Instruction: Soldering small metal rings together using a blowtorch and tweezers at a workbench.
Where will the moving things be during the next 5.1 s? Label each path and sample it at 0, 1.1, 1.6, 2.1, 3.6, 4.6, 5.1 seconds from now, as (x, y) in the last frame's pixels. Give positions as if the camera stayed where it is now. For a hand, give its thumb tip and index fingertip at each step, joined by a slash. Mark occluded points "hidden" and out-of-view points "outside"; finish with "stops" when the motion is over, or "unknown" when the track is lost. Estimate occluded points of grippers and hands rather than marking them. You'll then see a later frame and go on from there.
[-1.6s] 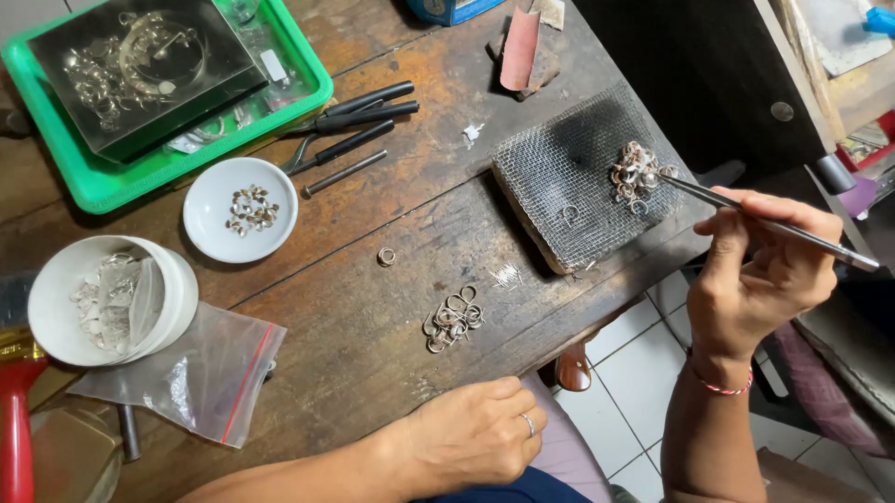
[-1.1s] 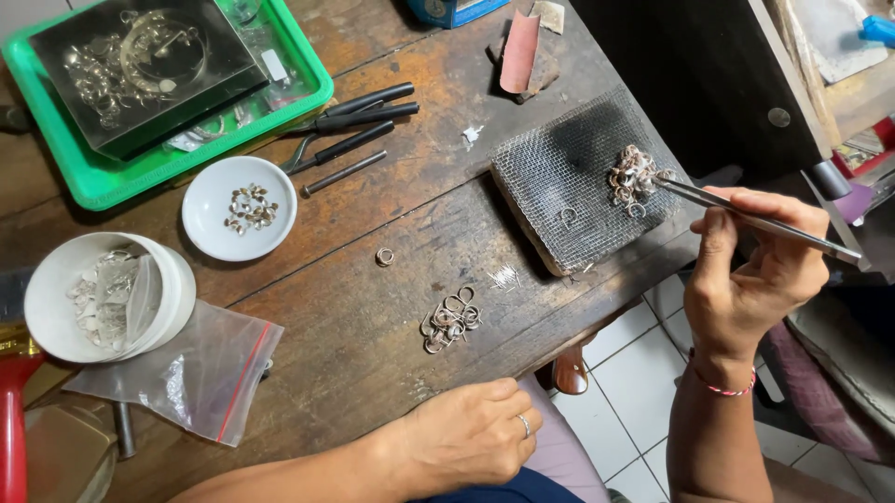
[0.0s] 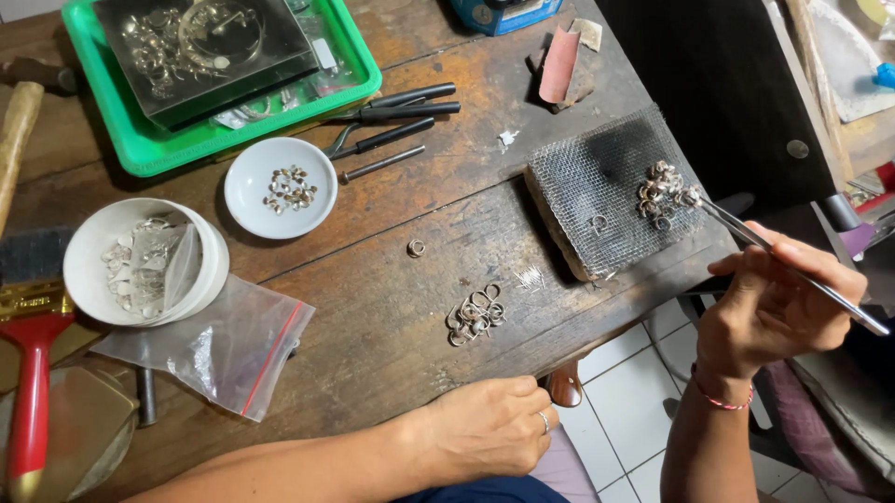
metal tweezers: (792, 265) (467, 275) (851, 252) (806, 241) (507, 236) (725, 292) (799, 254)
small clump of silver rings: (692, 197) (409, 251) (409, 251) (409, 251) (409, 251) hidden hidden
small silver ring: hidden hidden (697, 194) (697, 194) (421, 235) hidden hidden
right hand: (766, 247)/(785, 249) (449, 263)/(442, 270) (828, 230)/(849, 242) (781, 225)/(797, 226) (483, 237)/(483, 230) (662, 273)/(683, 272) (768, 240)/(786, 240)

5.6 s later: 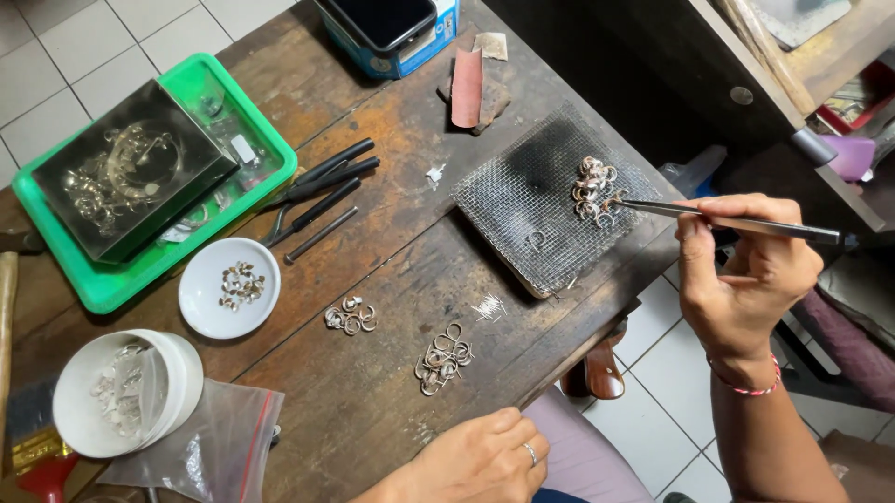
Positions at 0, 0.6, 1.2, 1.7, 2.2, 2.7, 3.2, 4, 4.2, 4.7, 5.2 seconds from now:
metal tweezers: (729, 219) (362, 316) (725, 226) (715, 223) (577, 250) (571, 296) (713, 219) (715, 222) (616, 240) (526, 285) (737, 174)
small silver ring: (613, 200) (307, 331) hidden hidden hidden hidden hidden hidden hidden hidden hidden
small silver ring: hidden hidden (608, 218) (608, 218) (517, 252) hidden hidden hidden hidden hidden hidden
small silver ring: hidden hidden hidden hidden hidden hidden (588, 210) (601, 212) (510, 246) hidden hidden
right hand: (693, 208)/(706, 209) (347, 318)/(342, 325) (701, 212)/(734, 217) (704, 216)/(719, 225) (597, 249)/(602, 251) (531, 282)/(552, 294) (682, 210)/(707, 209) (688, 205)/(718, 222) (599, 229)/(623, 240) (490, 275)/(510, 291) (710, 163)/(736, 167)

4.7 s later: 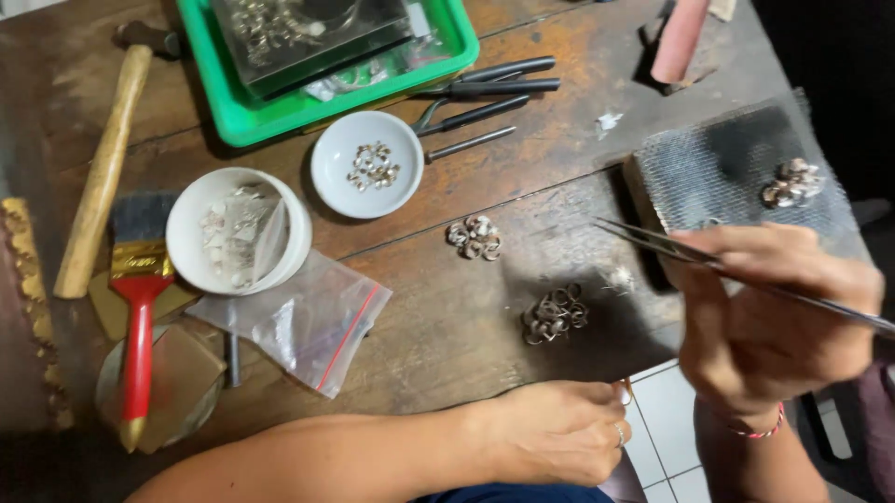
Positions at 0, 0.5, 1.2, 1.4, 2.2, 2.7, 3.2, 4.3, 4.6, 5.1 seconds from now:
metal tweezers: (744, 275) outside outside outside (649, 271) outside outside (637, 253) (590, 274) outside
small silver ring: hidden hidden hidden hidden hidden hidden hidden (534, 242) (497, 250) hidden
left hand: (600, 425)/(577, 442) (605, 442)/(580, 455) (600, 444)/(582, 454) (604, 440)/(582, 456) (610, 429)/(589, 442) (607, 440)/(583, 454) (614, 438)/(598, 450) (613, 442)/(597, 446) (606, 438)/(601, 439) (613, 448)/(593, 449)
right hand: (691, 251)/(721, 276) outside outside outside (620, 261)/(630, 259) outside outside (606, 253)/(609, 246) (555, 265)/(564, 270) outside

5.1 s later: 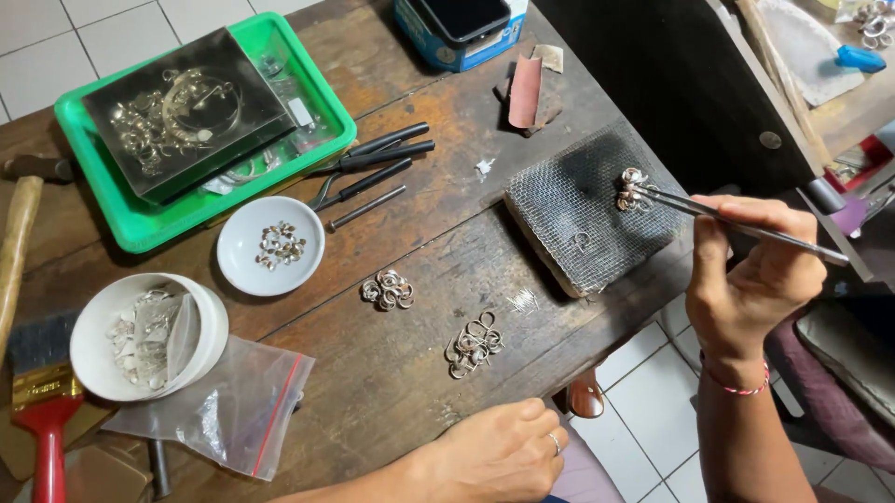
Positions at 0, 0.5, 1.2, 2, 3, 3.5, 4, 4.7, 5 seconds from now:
metal tweezers: (744, 224) (757, 220) (768, 214) (590, 190) (709, 214) (762, 226) (754, 230) (496, 304) (456, 323)
small clump of silver rings: hidden hidden (646, 189) (517, 208) hidden hidden hidden hidden hidden
small silver ring: hidden hidden hidden hidden (642, 200) (642, 200) (646, 204) (531, 261) (474, 289)
right hand: (712, 209)/(732, 212) (721, 203)/(740, 205) (741, 201)/(754, 203) (619, 200)/(619, 207) unknown

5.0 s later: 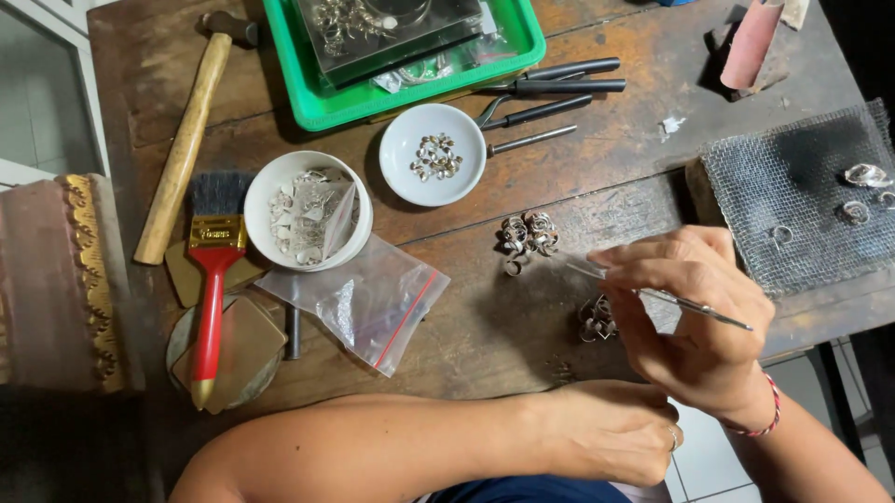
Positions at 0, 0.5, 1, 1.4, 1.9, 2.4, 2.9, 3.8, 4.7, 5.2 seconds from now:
metal tweezers: (654, 291) (652, 293) (810, 290) outside outside (674, 281) outside outside outside (849, 194)
small silver ring: (653, 260) (528, 284) hidden hidden hidden hidden hidden hidden hidden hidden
small silver ring: (887, 198) (887, 198) (887, 198) (887, 198) outside (563, 242) hidden hidden hidden hidden
small clump of silver rings: (867, 176) (867, 176) (867, 176) (867, 176) (867, 176) (867, 176) (867, 176) (867, 176) (878, 184) (723, 210)
left hand: (646, 434)/(629, 446) (644, 435)/(626, 443) (643, 448)/(628, 451) (641, 442)/(622, 452) (647, 447)/(628, 454) (649, 435)/(621, 446) (647, 450)/(634, 449) (649, 448)/(629, 459) (648, 457)/(631, 458) (650, 443)/(633, 447)
right hand: (607, 281)/(611, 285) (611, 296)/(620, 288) (808, 281)/(824, 300) outside outside (648, 268)/(655, 278) outside outside outside (884, 193)/outside

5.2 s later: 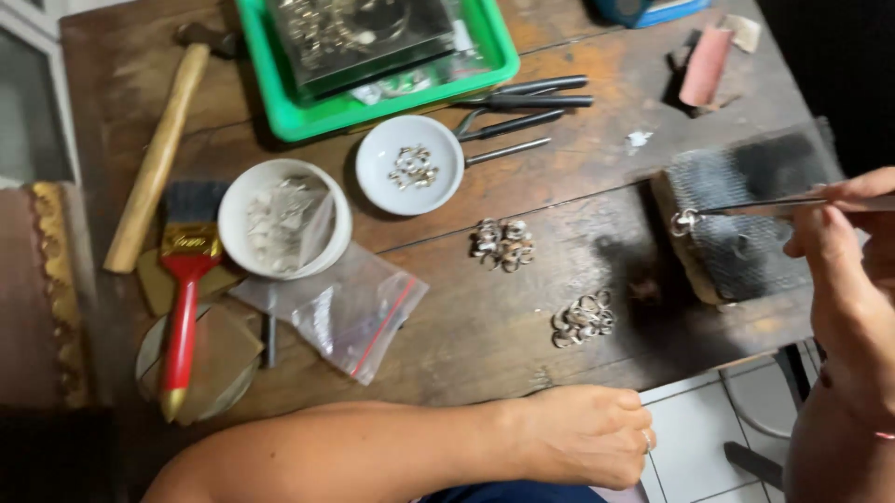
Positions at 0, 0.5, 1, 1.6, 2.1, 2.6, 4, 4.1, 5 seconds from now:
metal tweezers: (797, 205) (640, 216) outside outside (649, 239) outside outside outside outside
small silver ring: hidden hidden (814, 196) (818, 196) (538, 240) hidden hidden hidden hidden
right hand: (827, 204)/(839, 197) (623, 218)/(639, 201) outside outside (604, 231)/(616, 227) outside outside outside outside/(893, 287)

